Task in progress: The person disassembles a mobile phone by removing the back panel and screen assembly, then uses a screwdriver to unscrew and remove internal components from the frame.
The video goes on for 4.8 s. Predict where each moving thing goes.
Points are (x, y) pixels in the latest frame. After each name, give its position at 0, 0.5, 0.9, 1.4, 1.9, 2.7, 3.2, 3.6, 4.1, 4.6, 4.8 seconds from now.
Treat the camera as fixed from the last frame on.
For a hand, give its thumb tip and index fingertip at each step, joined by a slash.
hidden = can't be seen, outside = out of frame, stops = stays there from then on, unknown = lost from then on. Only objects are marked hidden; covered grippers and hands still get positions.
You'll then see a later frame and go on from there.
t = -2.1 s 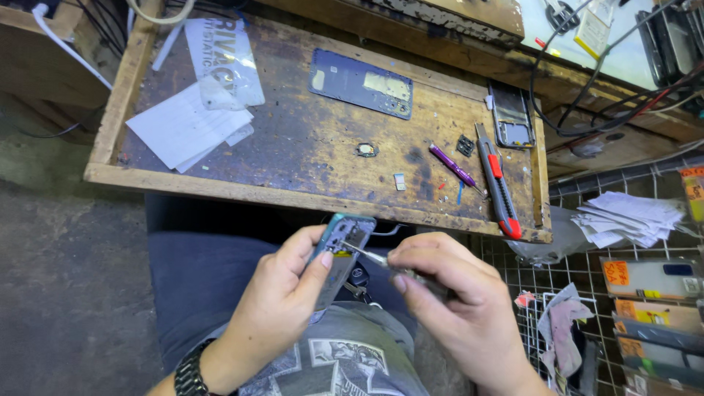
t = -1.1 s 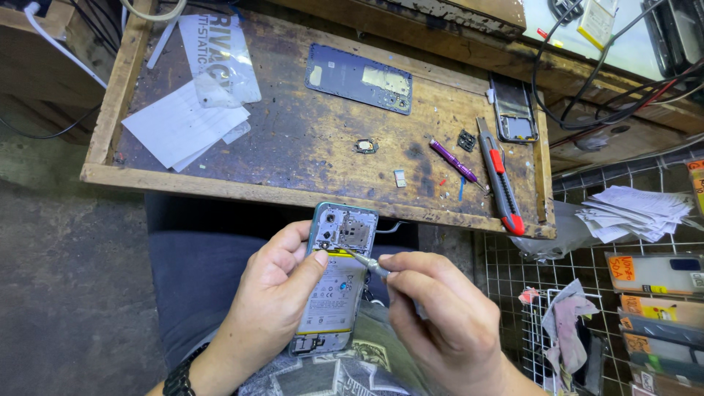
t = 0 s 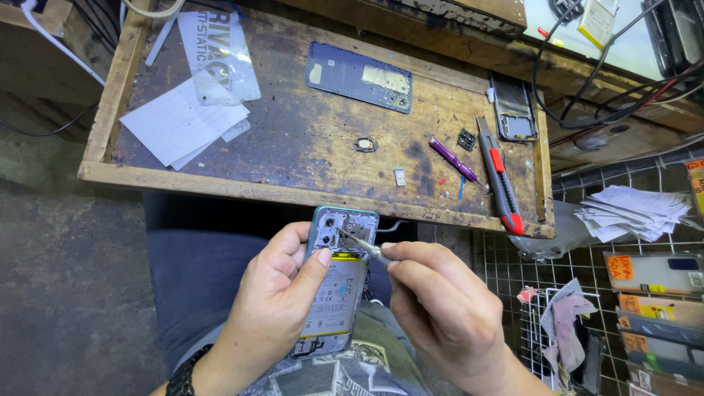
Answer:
opened teal smartphone: (333, 283) (334, 284) (335, 282) (338, 279) (342, 276) (342, 272) (342, 272) (321, 271) (317, 273) (318, 275) (320, 280)
silver precision screwdriver: (385, 259) (397, 265) (398, 259) (400, 263) (388, 260) (380, 260) (381, 265) (431, 186) (370, 128) (375, 145) (370, 188)
left hand: (329, 251)/(343, 236) (328, 259)/(330, 243) (332, 264)/(334, 245) (332, 267)/(332, 244) (336, 271)/(336, 249) (337, 275)/(337, 246) (341, 274)/(339, 243) (317, 256)/(324, 234) (310, 259)/(318, 226) (311, 266)/(323, 231) (314, 265)/(327, 232)
right hand: (394, 280)/(394, 265) (395, 279)/(412, 262) (398, 271)/(409, 261) (395, 277)/(404, 253) (384, 269)/(393, 260) (377, 274)/(380, 254) (374, 277)/(372, 251) (438, 208)/(429, 192) (350, 155)/(357, 145) (358, 177)/(359, 174) (351, 229)/(348, 222)

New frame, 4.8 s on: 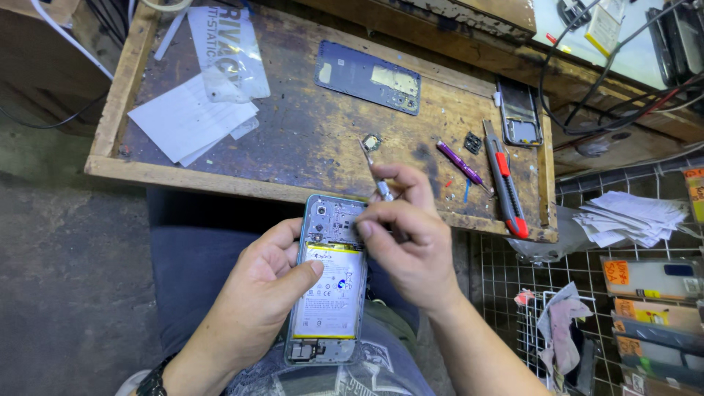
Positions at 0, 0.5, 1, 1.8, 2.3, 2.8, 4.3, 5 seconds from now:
opened teal smartphone: (329, 279) (335, 289) (338, 290) stops
silver precision screwdriver: (383, 189) (375, 208) (378, 212) (403, 211) (432, 265) (421, 266) stops
left hand: (324, 263)/(337, 232) (331, 269)/(342, 236) (335, 273)/(347, 237) (336, 272)/(350, 237) (336, 273)/(351, 241) stops
right hand: (362, 229)/(360, 222) (349, 252)/(346, 243) (354, 252)/(350, 243) (392, 239)/(390, 224) (432, 273)/(476, 246) (420, 274)/(460, 248) (416, 278)/(455, 253) (416, 275)/(455, 252)

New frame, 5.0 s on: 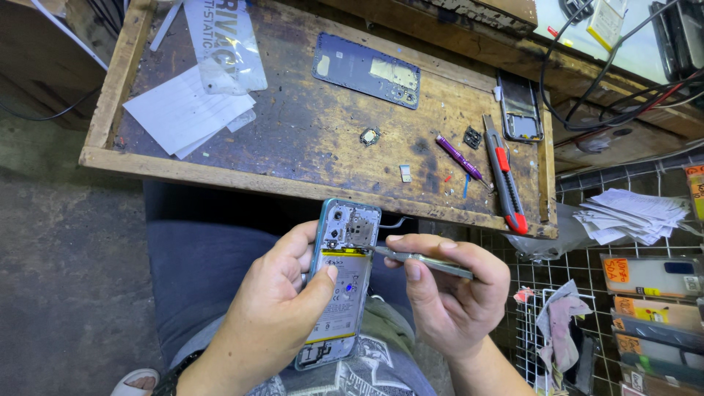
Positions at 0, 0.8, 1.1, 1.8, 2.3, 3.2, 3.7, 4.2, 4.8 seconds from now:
opened teal smartphone: (339, 284) (336, 284) (336, 278) (329, 282) (329, 281) (303, 256) (285, 238) (291, 230) (297, 231)
silver precision screwdriver: (416, 260) (405, 264) (408, 262) (389, 251) (387, 251) (450, 162) hidden hidden hidden
left hand: (337, 269)/(352, 235) (335, 271)/(349, 234) (333, 274)/(341, 234) (328, 267)/(339, 241) (326, 267)/(336, 241) (291, 242)/(297, 213) (270, 222)/(276, 194) (274, 216)/(278, 186) (280, 213)/(285, 186)
right hand: (414, 268)/(452, 244) (402, 275)/(426, 260) (413, 272)/(429, 267) (387, 252)/(406, 247) (380, 257)/(398, 249) (441, 164)/(441, 143) (359, 128)/(363, 122) (334, 156)/(335, 156) (320, 187)/(319, 180)

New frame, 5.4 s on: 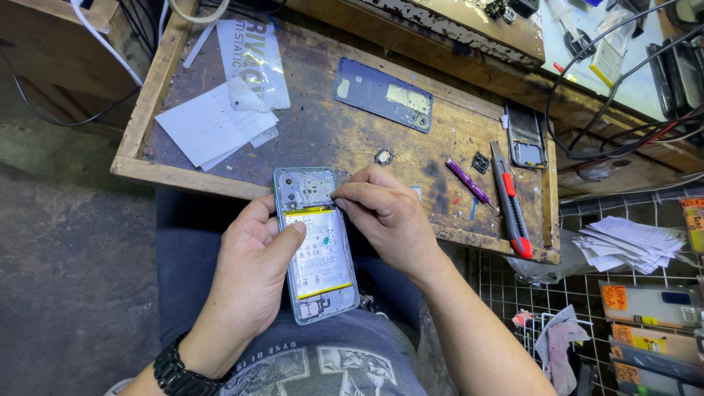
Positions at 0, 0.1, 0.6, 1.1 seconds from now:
left hand: (303, 225)/(306, 200) (303, 224)/(307, 199) (304, 230)/(309, 209) (306, 233)/(309, 216)
right hand: (339, 204)/(336, 195) (338, 203)/(335, 194) (409, 184)/(407, 155) (397, 212)/(435, 174)

